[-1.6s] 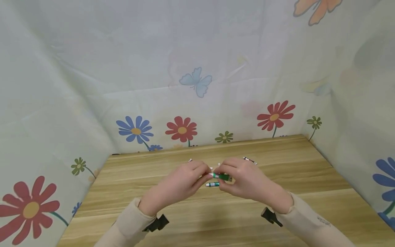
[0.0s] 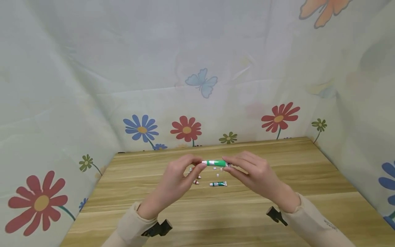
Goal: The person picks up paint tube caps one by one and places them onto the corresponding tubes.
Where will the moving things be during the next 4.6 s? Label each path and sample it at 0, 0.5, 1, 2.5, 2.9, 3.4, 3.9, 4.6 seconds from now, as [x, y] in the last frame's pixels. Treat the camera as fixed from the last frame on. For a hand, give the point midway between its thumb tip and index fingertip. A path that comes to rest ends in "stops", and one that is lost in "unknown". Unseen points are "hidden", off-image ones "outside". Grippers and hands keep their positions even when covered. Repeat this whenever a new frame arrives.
light green paint tube: [217, 163] [216, 161] [217, 161] [220, 183] [220, 185] stops
small white cap: [204, 163] [206, 162] [208, 162] [211, 184] [211, 186] stops
left hand: [203, 166] [204, 163] [206, 163] [208, 182] [208, 186] stops
right hand: [220, 165] [221, 162] [221, 162] [223, 180] [223, 184] stops

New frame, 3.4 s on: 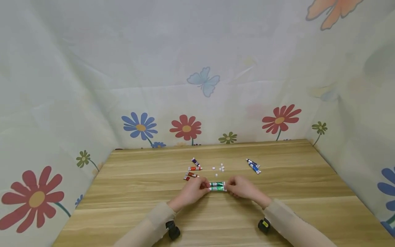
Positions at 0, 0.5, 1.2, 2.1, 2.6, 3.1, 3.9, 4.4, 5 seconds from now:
left hand: [206, 187] [206, 187] [206, 186] [196, 182] [194, 184] [195, 183] [205, 169] [212, 171] [214, 173]
right hand: [221, 187] [221, 187] [222, 187] [240, 172] [245, 165] [248, 167] [249, 171] stops

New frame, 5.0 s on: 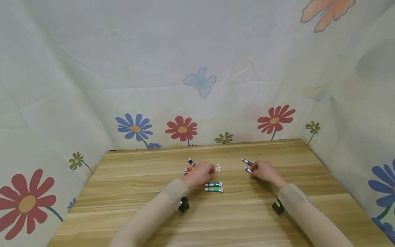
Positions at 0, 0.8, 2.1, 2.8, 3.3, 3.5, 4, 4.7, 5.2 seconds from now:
blue paint tube: [249, 171] [247, 162] [237, 142] [230, 153] [226, 159] [224, 160] [224, 160] [223, 168] [223, 166]
small white cap: hidden hidden [192, 134] [201, 146] [207, 152] [209, 154] [211, 158] [210, 165] [210, 164]
left hand: [210, 173] [204, 163] [188, 133] [198, 146] [203, 152] [204, 154] [206, 157] [207, 165] [205, 166]
right hand: [245, 172] [243, 162] [229, 143] [221, 154] [217, 159] [215, 159] [214, 161] [212, 167] [213, 166]

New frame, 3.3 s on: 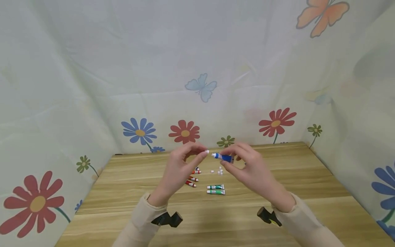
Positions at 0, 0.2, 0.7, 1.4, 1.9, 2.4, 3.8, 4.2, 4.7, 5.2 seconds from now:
blue paint tube: [223, 157] [222, 158] [222, 159] [221, 166] [222, 165] [223, 169] stops
small white cap: [207, 152] [209, 154] [210, 158] [210, 164] [210, 164] [210, 167] stops
left hand: [203, 152] [204, 154] [206, 158] [208, 165] [206, 166] [208, 168] stops
right hand: [217, 159] [215, 160] [215, 161] [213, 167] [214, 167] [213, 170] stops

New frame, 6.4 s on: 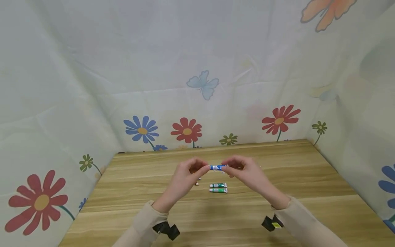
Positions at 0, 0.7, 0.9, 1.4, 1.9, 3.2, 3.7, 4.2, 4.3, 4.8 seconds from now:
blue paint tube: [218, 167] [219, 182] [219, 186] [220, 194] stops
small white cap: [210, 167] [211, 182] [210, 186] [212, 194] stops
left hand: [206, 166] [207, 179] [208, 184] [209, 192] [208, 193] [208, 193] [204, 192] stops
right hand: [217, 166] [221, 177] [221, 182] [222, 190] [221, 193] [222, 191] [223, 192] [228, 188] [231, 184] [247, 162]

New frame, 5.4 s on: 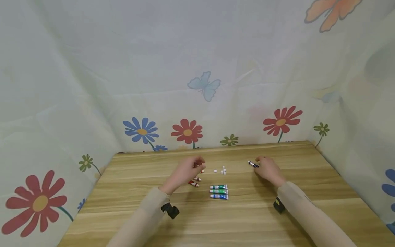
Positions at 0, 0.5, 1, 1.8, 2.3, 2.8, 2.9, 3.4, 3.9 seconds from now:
dark navy paint tube: [254, 165] [254, 164] [253, 164] [253, 164] [253, 163] [253, 163] [253, 163] [253, 164] [247, 155]
small white cap: [215, 171] [215, 171] [215, 171] [215, 171] [215, 171] [216, 171] [216, 171] [212, 158] [203, 144]
left hand: [202, 165] [204, 153] [209, 159] [208, 166] [211, 168] [214, 170] [214, 170] [209, 157] [201, 144]
right hand: [251, 163] [250, 164] [249, 164] [249, 165] [249, 165] [248, 165] [248, 165] [249, 164] [243, 156]

